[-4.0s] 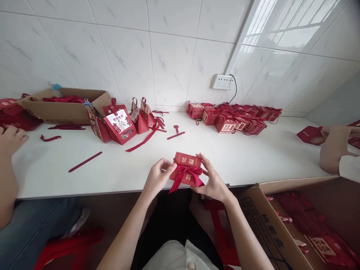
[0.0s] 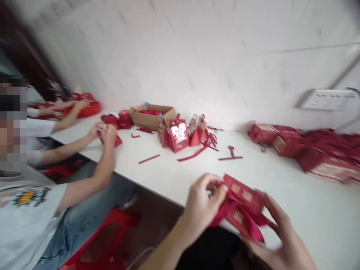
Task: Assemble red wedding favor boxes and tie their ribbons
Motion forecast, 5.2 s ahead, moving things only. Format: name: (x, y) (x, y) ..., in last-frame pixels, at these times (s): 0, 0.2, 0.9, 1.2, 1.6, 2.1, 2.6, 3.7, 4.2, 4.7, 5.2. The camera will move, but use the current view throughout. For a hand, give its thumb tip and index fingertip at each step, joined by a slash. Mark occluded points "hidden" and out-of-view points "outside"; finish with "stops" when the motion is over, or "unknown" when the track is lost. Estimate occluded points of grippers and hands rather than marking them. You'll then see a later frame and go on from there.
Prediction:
red favor box with ribbon bow: (241, 205) (244, 201) (299, 227) outside outside outside hidden hidden hidden (272, 218) (261, 214)
left hand: (224, 188)/(224, 186) (229, 182)/(223, 181) outside (313, 231)/(311, 229) outside unknown
right hand: (247, 227)/(267, 192) (248, 229)/(276, 188) outside outside unknown

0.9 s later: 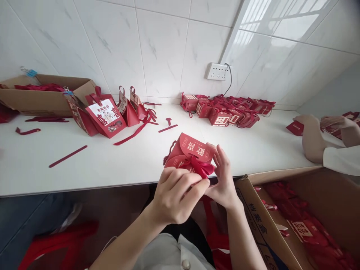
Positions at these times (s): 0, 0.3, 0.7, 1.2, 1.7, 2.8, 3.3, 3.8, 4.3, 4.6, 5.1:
red favor box with ribbon bow: (191, 157) (213, 164) (240, 173) (245, 173) (256, 181) (282, 199) (273, 197) (189, 161) (184, 162) stops
left hand: (200, 181)/(206, 182) (195, 156)/(194, 155) (220, 155)/(217, 162) (251, 193)/(255, 196) (257, 209)/(263, 211) (250, 172)/(240, 178) (256, 178)/(251, 165) (189, 155)/(181, 144) (184, 158)/(177, 147) (185, 161)/(177, 148) (186, 161)/(177, 149)
right hand: (193, 184)/(219, 146) (213, 188)/(246, 150) (238, 197)/(276, 162) (240, 199)/(281, 166) (250, 209)/(300, 175) (280, 227)/(341, 200) (270, 224)/(311, 189) (196, 175)/(205, 150) (198, 159)/(197, 167) (196, 159)/(196, 165) (195, 154)/(196, 164)

